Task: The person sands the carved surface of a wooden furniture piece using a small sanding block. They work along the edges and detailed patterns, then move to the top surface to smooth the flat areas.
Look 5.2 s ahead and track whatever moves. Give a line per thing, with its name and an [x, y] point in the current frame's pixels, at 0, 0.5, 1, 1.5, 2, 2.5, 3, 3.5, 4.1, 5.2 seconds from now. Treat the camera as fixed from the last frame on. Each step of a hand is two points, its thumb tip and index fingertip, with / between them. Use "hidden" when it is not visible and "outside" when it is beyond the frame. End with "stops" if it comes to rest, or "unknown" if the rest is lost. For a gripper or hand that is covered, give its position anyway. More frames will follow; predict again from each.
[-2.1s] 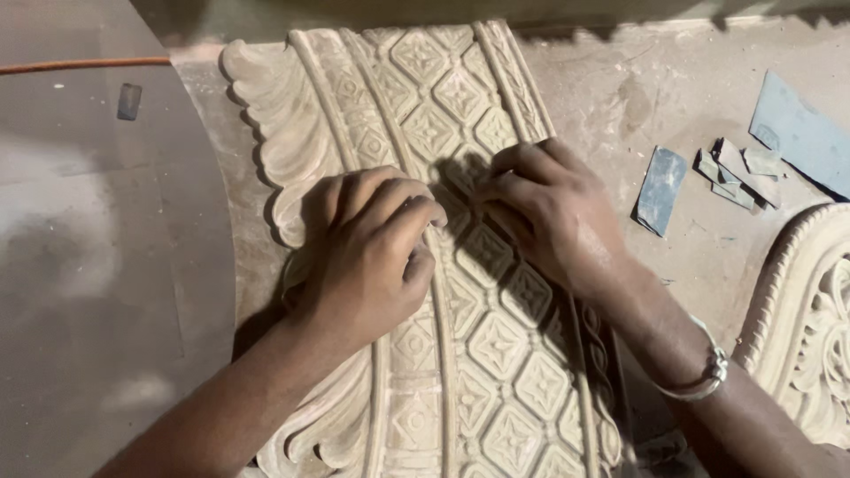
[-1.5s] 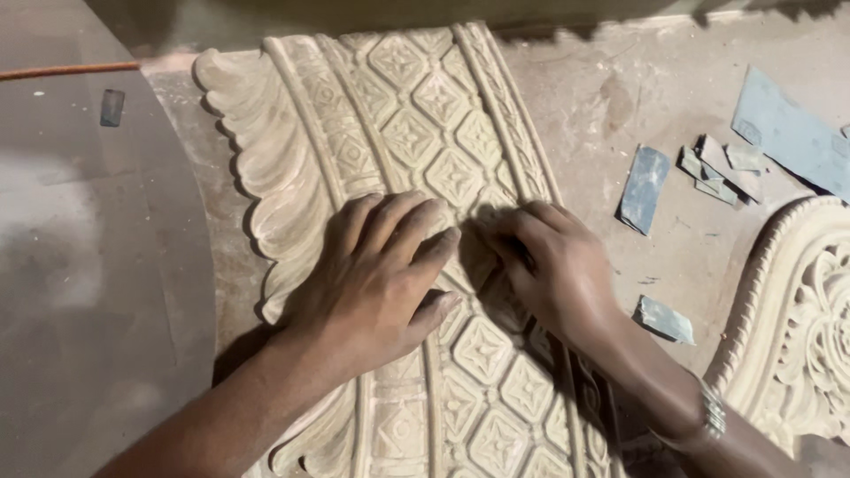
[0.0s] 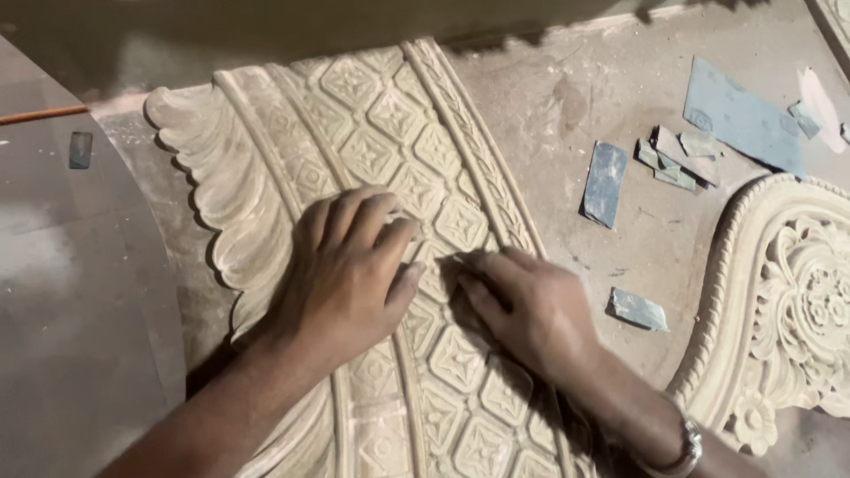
small folded grey-blue sandpaper piece: [465, 263] [434, 228] [469, 242] [486, 240] [501, 252] [470, 249] [467, 260] [449, 269] hidden [528, 207]
left hand: [417, 269]/[405, 221] [413, 270]/[410, 222] [438, 316]/[440, 242] [444, 311]/[437, 245] [490, 287]/[508, 256] [472, 258]/[468, 238] [478, 262]/[466, 249] [460, 274]/[447, 266] [504, 271]/[495, 276] [526, 225]/[522, 209]
right hand: [468, 275]/[466, 255] [451, 265]/[446, 237] [480, 257]/[477, 242] [478, 267]/[480, 252] [529, 272]/[494, 258] [542, 258]/[522, 255] [527, 278]/[506, 268] [525, 281]/[505, 268] [529, 271]/[513, 255] [540, 249]/[537, 221]

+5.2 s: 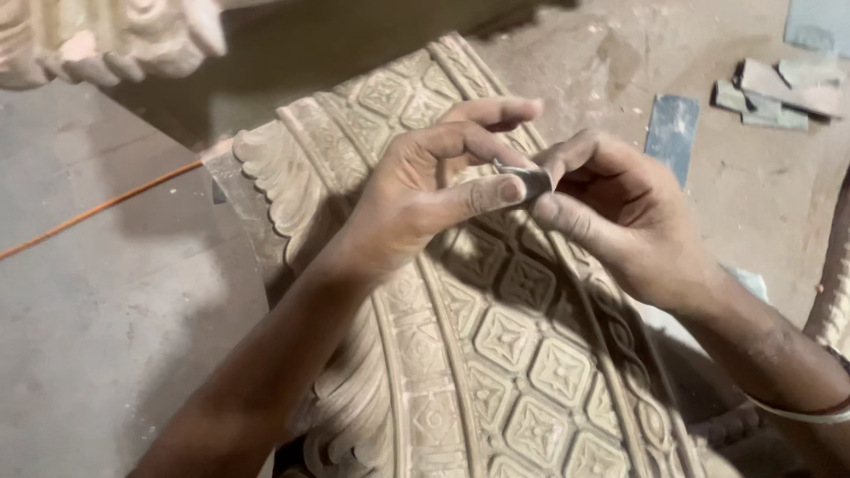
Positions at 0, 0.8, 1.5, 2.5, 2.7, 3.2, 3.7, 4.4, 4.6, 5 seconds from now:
small folded grey-blue sandpaper piece: [526, 179] [445, 184] [447, 166] [455, 166] [466, 179] [466, 166] [465, 162] [505, 156] [483, 150] [507, 156]
left hand: [513, 195]/[516, 182] [401, 202]/[393, 168] [402, 212]/[397, 175] [399, 208]/[395, 177] [402, 208]/[397, 179] [445, 244]/[432, 198] [441, 233]/[425, 192] [469, 237]/[466, 179] [481, 236]/[472, 181] [480, 225]/[478, 157]
right hand: [549, 219]/[545, 193] [458, 209]/[440, 174] [435, 181]/[432, 165] [470, 185]/[455, 167] [469, 198]/[458, 185] [487, 194]/[475, 176] [466, 193]/[461, 176] [513, 167]/[499, 143] [503, 173]/[494, 159] [513, 172]/[505, 161]

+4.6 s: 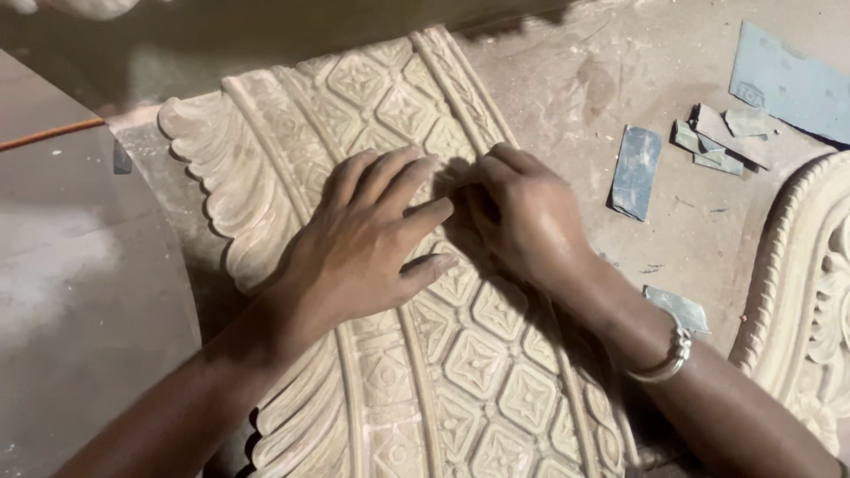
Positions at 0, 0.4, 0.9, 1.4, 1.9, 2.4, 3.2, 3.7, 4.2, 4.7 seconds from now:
small folded grey-blue sandpaper piece: [460, 173] [483, 181] [476, 150] [483, 164] [491, 179] [478, 126] [467, 163] [431, 128] [453, 131] [448, 141]
left hand: [449, 267]/[442, 203] [450, 255]/[452, 179] [446, 247]/[439, 173] [442, 247]/[436, 177] [441, 245]/[435, 176] [447, 244]/[437, 178] [438, 224]/[416, 160] [434, 222]/[411, 158] [427, 226]/[409, 161] [428, 218]/[407, 151]
right hand: [478, 200]/[470, 183] [488, 199]/[479, 186] [489, 181]/[498, 178] [522, 205]/[518, 204] [506, 207]/[499, 188] [510, 152]/[500, 137] [463, 175]/[456, 152] [444, 151]/[448, 141] [442, 151]/[451, 142] [459, 170]/[465, 154]

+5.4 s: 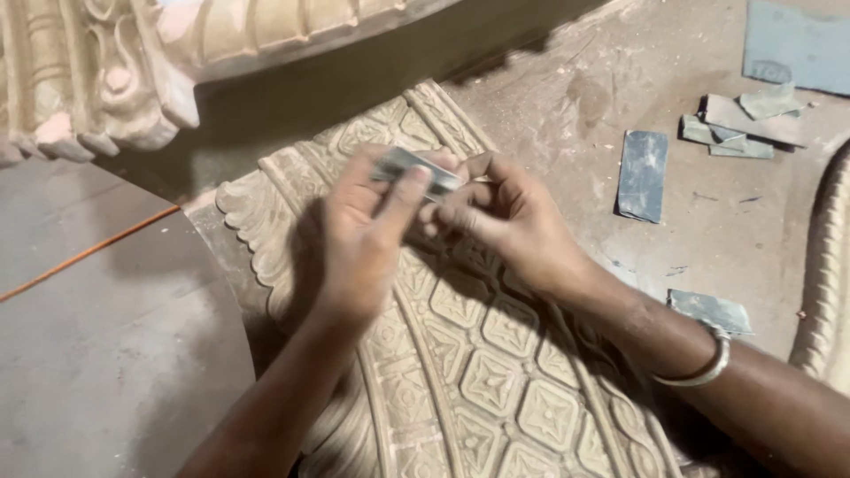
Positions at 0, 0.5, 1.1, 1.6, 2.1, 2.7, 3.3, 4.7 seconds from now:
small folded grey-blue sandpaper piece: [417, 171] [436, 202] [465, 215] [465, 226] [459, 197] [393, 211] [401, 189] [400, 168]
left hand: [417, 172]/[423, 171] [406, 203]/[435, 189] [431, 208]/[455, 202] [444, 229]/[464, 225] [441, 210]/[450, 201] [399, 219]/[387, 209] [410, 204]/[400, 198] [364, 226]/[361, 203]
right hand: [459, 195]/[457, 180] [498, 179]/[495, 161] [492, 186]/[488, 172] [493, 188]/[488, 175] [492, 188]/[486, 178] [487, 193]/[486, 179] [482, 194]/[481, 181] [412, 204]/[396, 189]

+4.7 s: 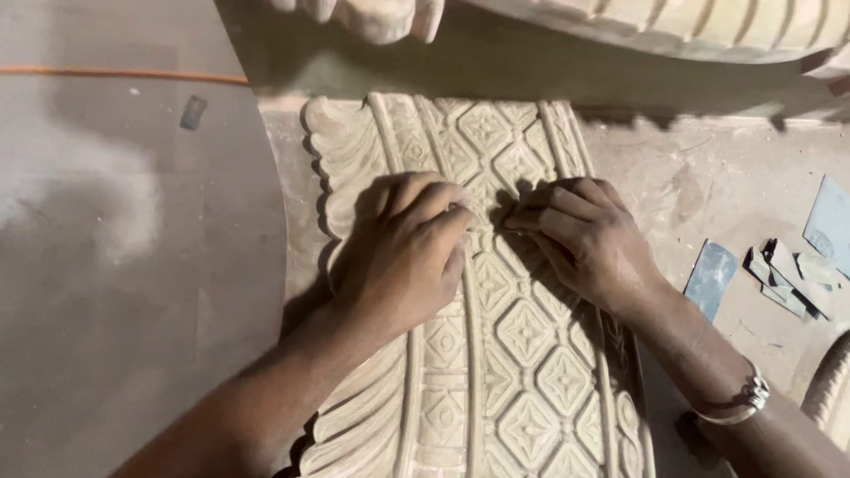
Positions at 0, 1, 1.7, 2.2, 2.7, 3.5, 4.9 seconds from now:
small folded grey-blue sandpaper piece: [518, 203] [511, 209] [495, 232] [485, 238] [492, 225] [475, 188] [488, 234]
left hand: [457, 248]/[463, 223] [453, 250]/[463, 224] [476, 246]/[475, 215] [474, 249]/[477, 240] [443, 232]/[450, 197] [434, 234]/[450, 202] [444, 241]/[442, 185]
right hand: [513, 245]/[505, 224] [517, 246]/[513, 226] [515, 260]/[520, 249] [497, 270]/[502, 249] [490, 251]/[493, 232] [468, 228]/[478, 213] [496, 254]/[492, 238]

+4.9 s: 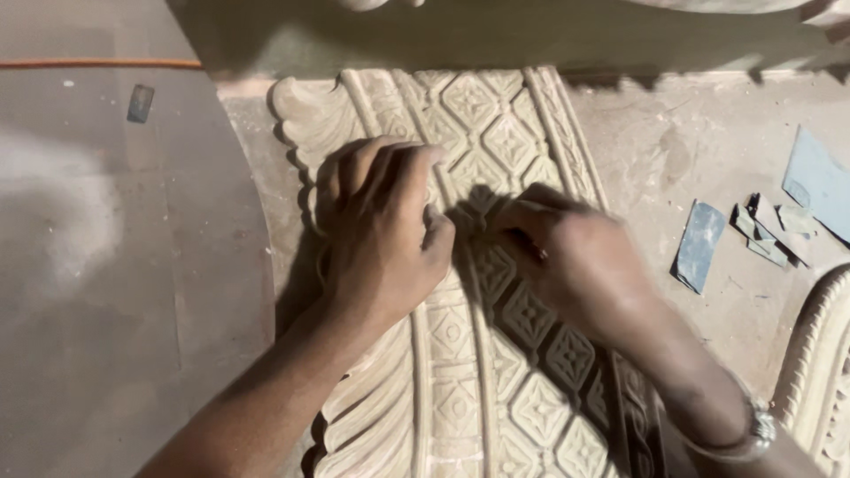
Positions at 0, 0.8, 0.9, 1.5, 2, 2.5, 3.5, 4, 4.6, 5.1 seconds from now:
small folded grey-blue sandpaper piece: [483, 204] [474, 201] [474, 188] [484, 194] [487, 155] [513, 130] [526, 141] [535, 157] [524, 136] [570, 121]
left hand: [436, 214]/[436, 151] [433, 211]/[440, 165] [437, 214]/[439, 167] [436, 211]/[445, 177] [453, 223]/[458, 182] [465, 223]/[455, 166] [483, 228]/[482, 152] [486, 158]/[488, 117] [470, 138]/[490, 93] [499, 177]/[506, 122]
right hand: [492, 227]/[487, 209] [485, 260]/[482, 245] [493, 246]/[483, 232] [502, 228]/[495, 205] [511, 180]/[502, 165] [511, 147]/[509, 143] [540, 169]/[534, 156] [530, 178]/[527, 145] [526, 158]/[516, 140] [548, 164]/[535, 144]

